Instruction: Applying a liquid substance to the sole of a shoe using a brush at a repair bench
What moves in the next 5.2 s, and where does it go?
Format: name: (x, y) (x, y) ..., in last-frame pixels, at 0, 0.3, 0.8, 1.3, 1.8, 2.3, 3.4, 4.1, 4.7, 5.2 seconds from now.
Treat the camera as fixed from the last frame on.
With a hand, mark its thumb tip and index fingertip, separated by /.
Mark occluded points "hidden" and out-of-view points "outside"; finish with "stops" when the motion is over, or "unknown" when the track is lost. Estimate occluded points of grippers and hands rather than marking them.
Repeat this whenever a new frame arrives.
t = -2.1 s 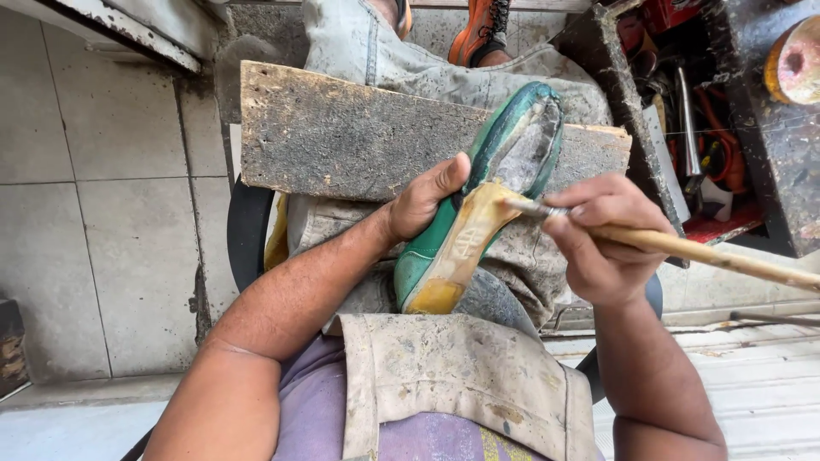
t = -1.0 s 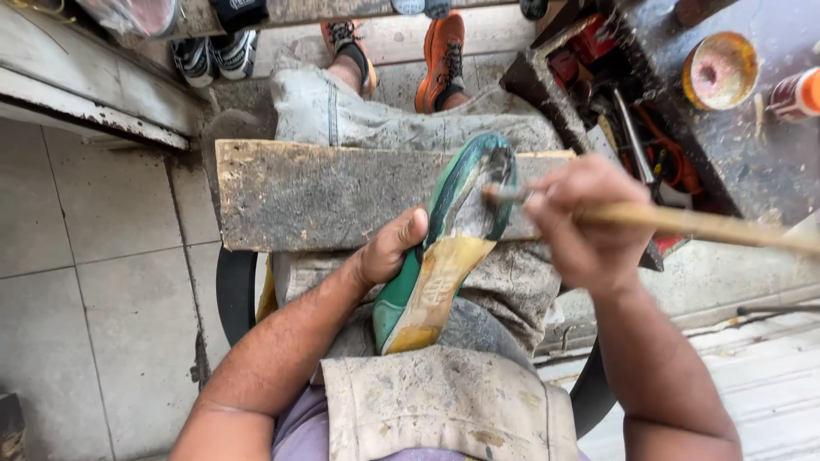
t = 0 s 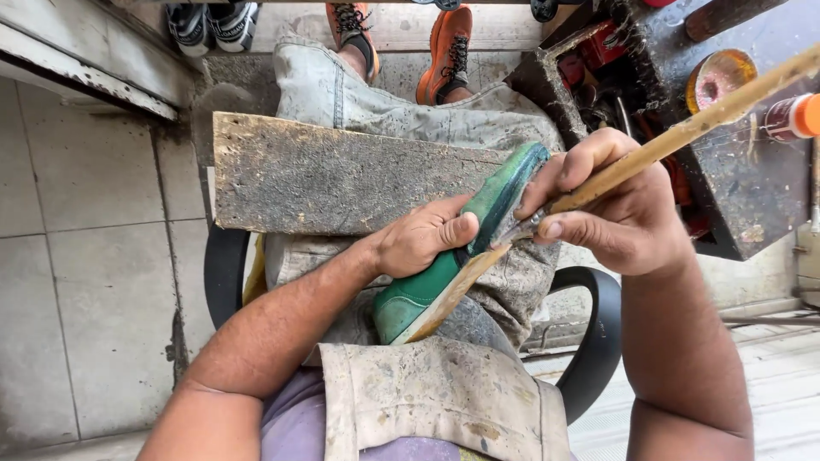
green sneaker: (466, 246) (469, 260) (475, 263) (485, 265) (478, 264) (468, 264) (464, 267) (466, 273) (429, 244) (428, 238)
long wooden-handled brush: (666, 143) (657, 218) (671, 244) (669, 253) (663, 258) (662, 286) (668, 282) (640, 309) outside outside
left hand: (473, 220)/(496, 223) (497, 237)/(504, 190) (488, 260)/(512, 202) (499, 271)/(519, 207) (509, 255)/(508, 195) (512, 241)/(496, 190) (508, 238)/(489, 198) (509, 244)/(493, 207) (426, 266)/(450, 197) (423, 246)/(441, 195)
right hand: (554, 228)/(574, 183) (557, 272)/(576, 253) (558, 282)/(591, 266) (575, 299)/(605, 290) (567, 296)/(600, 279) (550, 290)/(573, 283) (544, 288)/(564, 280) (522, 305)/(534, 311) (780, 104)/(794, 102) (763, 67)/(776, 75)

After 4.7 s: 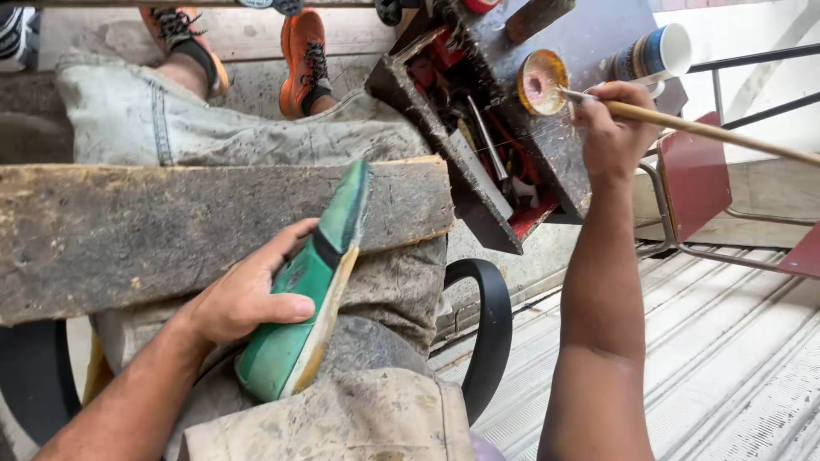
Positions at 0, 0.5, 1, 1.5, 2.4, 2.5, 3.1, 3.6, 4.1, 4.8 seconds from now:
green sneaker: (307, 282) (307, 273) (326, 272) (338, 251) (341, 261) (341, 262) (333, 261) stops
long wooden-handled brush: (689, 127) (683, 62) (559, 130) (511, 287) (500, 348) (507, 328) (478, 358) (461, 334) (464, 345) (498, 312)
left hand: (306, 310)/(323, 224) (302, 286)/(315, 222) (328, 301)/(318, 222) (332, 280)/(323, 206) (334, 286)/(335, 222) (337, 285)/(336, 222) (334, 279)/(328, 219) (329, 276)/(323, 218) stops
right hand: (587, 97)/(595, 95) (571, 65)/(581, 72) (602, 155)/(577, 152) (449, 296)/(483, 274) (387, 323)/(420, 318) (403, 289)/(438, 289) (366, 360)/(401, 349) (368, 356)/(402, 336) (362, 360)/(396, 344) (386, 283)/(419, 285)

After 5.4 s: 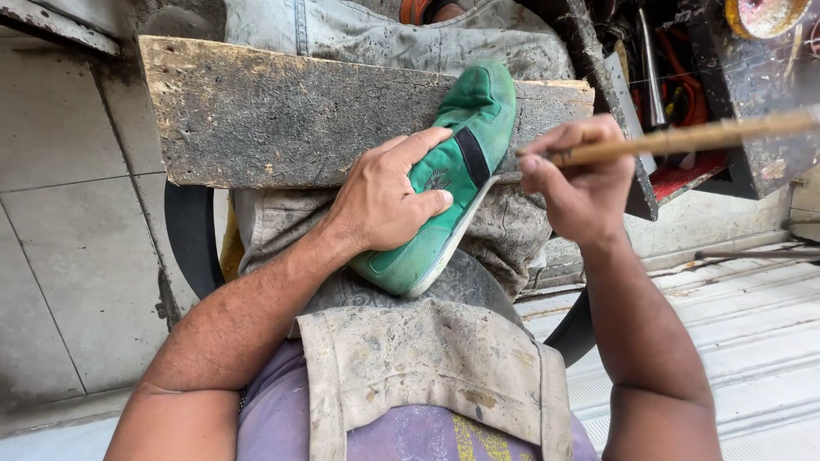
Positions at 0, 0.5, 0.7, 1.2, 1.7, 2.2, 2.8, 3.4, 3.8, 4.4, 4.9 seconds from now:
green sneaker: (443, 184) (446, 183) (449, 176) (446, 178) (437, 185) (446, 186) (426, 183) (435, 172) (435, 87) (423, 112) (429, 131)
long wooden-handled brush: (660, 143) (600, 210) (572, 278) (568, 285) (654, 222) (621, 231) (687, 171) outside outside (766, 67) outside
left hand: (441, 196)/(449, 132) (446, 197)/(450, 133) (447, 195)/(452, 131) (445, 196)/(449, 131) (440, 198)/(440, 133) (442, 199)/(447, 138) (427, 195)/(427, 132) (335, 343)/(430, 63) (449, 193)/(412, 43) (452, 114)/(448, 33) (488, 101)/(462, 35)
right hand: (528, 153)/(559, 149) (503, 217)/(550, 205) (454, 284)/(489, 272) (454, 285)/(488, 278) (583, 184)/(623, 198) (487, 211)/(510, 219) (563, 141)/(586, 151) (525, 197)/(537, 163) (530, 196)/(526, 140) (582, 173)/(568, 172) (801, 89)/(803, 77)

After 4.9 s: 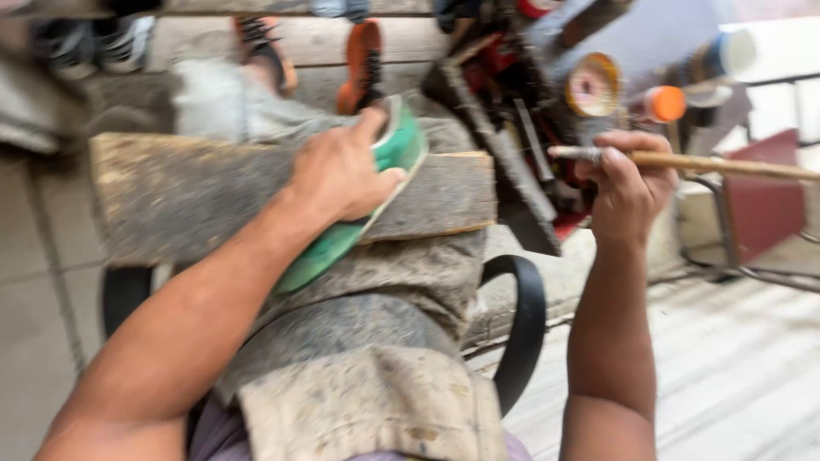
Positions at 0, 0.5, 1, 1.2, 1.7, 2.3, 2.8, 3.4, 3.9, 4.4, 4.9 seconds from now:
green sneaker: (359, 199) (355, 202) (361, 208) (368, 211) stops
long wooden-handled brush: (685, 163) (735, 76) (682, 115) (615, 156) (546, 190) (531, 197) (522, 196) (521, 192) (526, 198) (532, 215) (500, 172)
left hand: (401, 173)/(376, 127) (392, 160)/(370, 119) (395, 171)/(370, 141) (398, 177)/(381, 147) (389, 170)/(388, 136) (385, 171)/(388, 135) (397, 181)/(385, 147) stops
right hand: (608, 151)/(607, 144) (609, 87)/(626, 71) (649, 83)/(664, 100) (636, 139)/(619, 147) (451, 192)/(469, 183) (433, 190)/(448, 185) (430, 200)/(447, 193) (437, 184)/(455, 176) (436, 188)/(452, 182) (432, 194)/(447, 190) (419, 208)/(432, 200)

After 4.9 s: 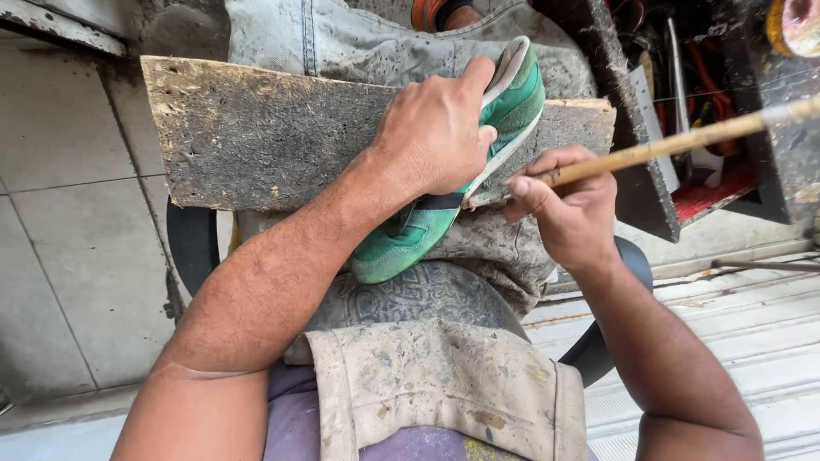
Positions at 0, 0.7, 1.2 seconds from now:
long wooden-handled brush: (647, 151) (656, 161) (671, 189)
right hand: (516, 186)/(534, 174) (511, 176)/(533, 168) (539, 152)/(563, 150)

